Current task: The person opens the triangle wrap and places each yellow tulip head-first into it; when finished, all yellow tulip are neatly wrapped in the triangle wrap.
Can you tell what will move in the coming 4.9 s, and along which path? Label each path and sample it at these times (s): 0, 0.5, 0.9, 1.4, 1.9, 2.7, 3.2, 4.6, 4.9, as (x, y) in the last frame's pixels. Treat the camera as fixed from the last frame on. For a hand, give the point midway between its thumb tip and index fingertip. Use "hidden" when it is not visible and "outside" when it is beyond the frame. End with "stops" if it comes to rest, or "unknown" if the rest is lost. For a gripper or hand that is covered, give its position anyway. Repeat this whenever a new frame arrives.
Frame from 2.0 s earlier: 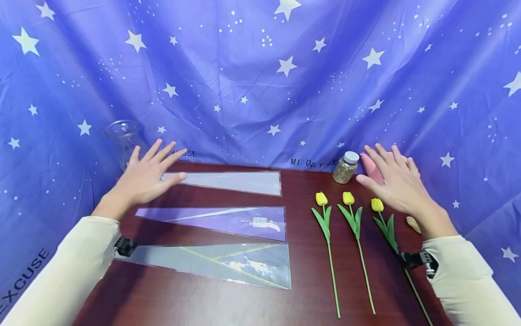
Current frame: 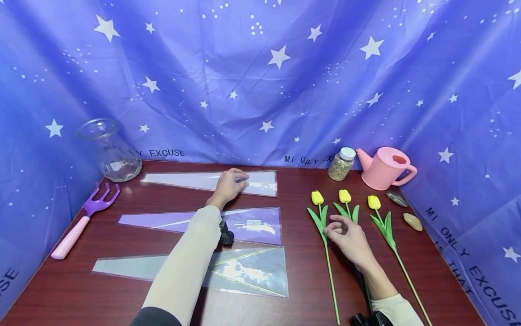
yellow tulip: (325, 241) (322, 240) (321, 240) (328, 236) (336, 200) (338, 178) (313, 179) (265, 188) (265, 188)
right hand: (331, 224) (326, 226) (324, 230) (329, 221) (348, 193) (354, 175) (328, 176) (293, 184) (305, 179)

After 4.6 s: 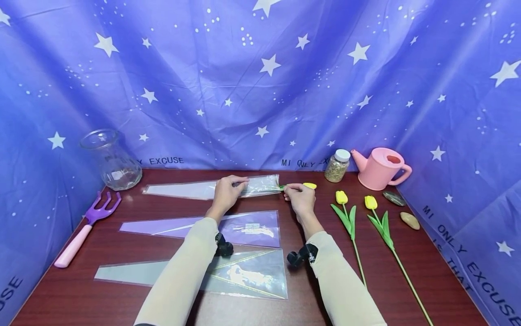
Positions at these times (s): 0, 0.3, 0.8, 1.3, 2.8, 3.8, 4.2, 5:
yellow tulip: (262, 191) (262, 192) (262, 192) (262, 192) (233, 189) (223, 190) stops
right hand: (289, 187) (301, 181) (320, 178) (318, 186) (288, 186) (277, 187) (278, 186) (332, 184)

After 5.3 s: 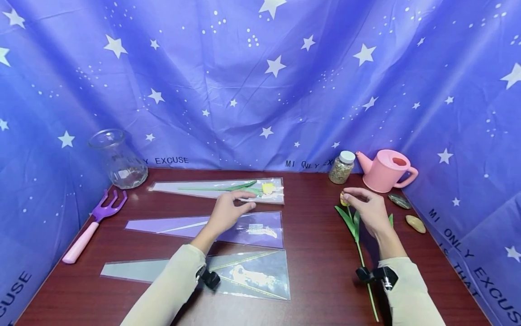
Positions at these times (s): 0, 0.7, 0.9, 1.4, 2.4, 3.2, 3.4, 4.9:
yellow tulip: (357, 240) (357, 240) (357, 240) (358, 238) (356, 239) (357, 229) (357, 221) (325, 206)
left hand: (258, 201) (258, 228) (257, 229) (256, 227) (256, 228) (256, 225) (256, 223) (255, 221)
right hand: (348, 193) (361, 203) (364, 208) (361, 214) (357, 221) (352, 213) (355, 201) (346, 200)

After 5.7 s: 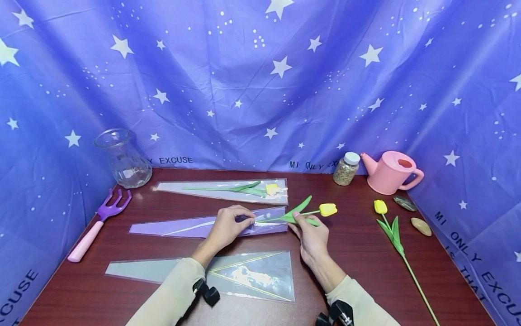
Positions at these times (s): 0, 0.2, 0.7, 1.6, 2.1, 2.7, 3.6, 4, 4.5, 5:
yellow tulip: (282, 218) (279, 220) (277, 222) (277, 225) (277, 225) (268, 222) (245, 222) (244, 223) (237, 223) (230, 223)
right hand: (301, 215) (297, 217) (306, 223) (337, 212) (328, 222) (321, 219) (299, 220) (300, 220) (292, 221) (285, 221)

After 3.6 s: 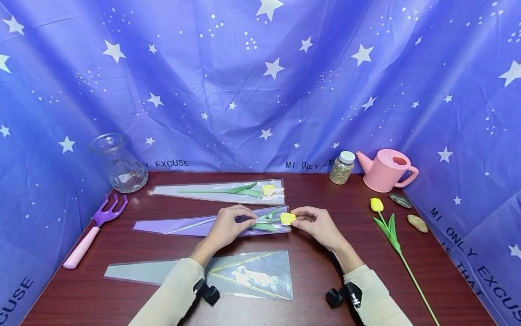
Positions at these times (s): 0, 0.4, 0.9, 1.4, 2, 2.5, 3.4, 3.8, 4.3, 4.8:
yellow tulip: (242, 224) (241, 224) (233, 225) (226, 224) (222, 224) stops
left hand: (261, 221) (261, 221) (261, 220) (261, 220) (260, 219) (258, 230) (262, 270) stops
right hand: (296, 220) (296, 219) (289, 221) (281, 221) (300, 214) (358, 207) (396, 225) (400, 227) (395, 229) (392, 233)

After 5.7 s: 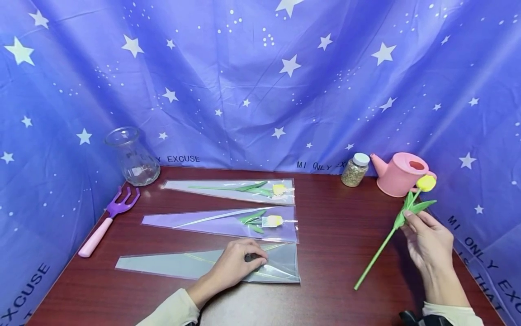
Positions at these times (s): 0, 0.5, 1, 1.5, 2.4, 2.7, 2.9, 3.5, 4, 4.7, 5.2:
yellow tulip: (397, 225) (370, 228) (342, 239) (312, 252) (284, 257) (284, 257) (284, 257) (285, 256) (271, 261) (245, 261) (235, 262)
right hand: (411, 210) (393, 219) (365, 230) (334, 246) (330, 258) (347, 242) (352, 238) (341, 243) (331, 252) (305, 262) (296, 262)

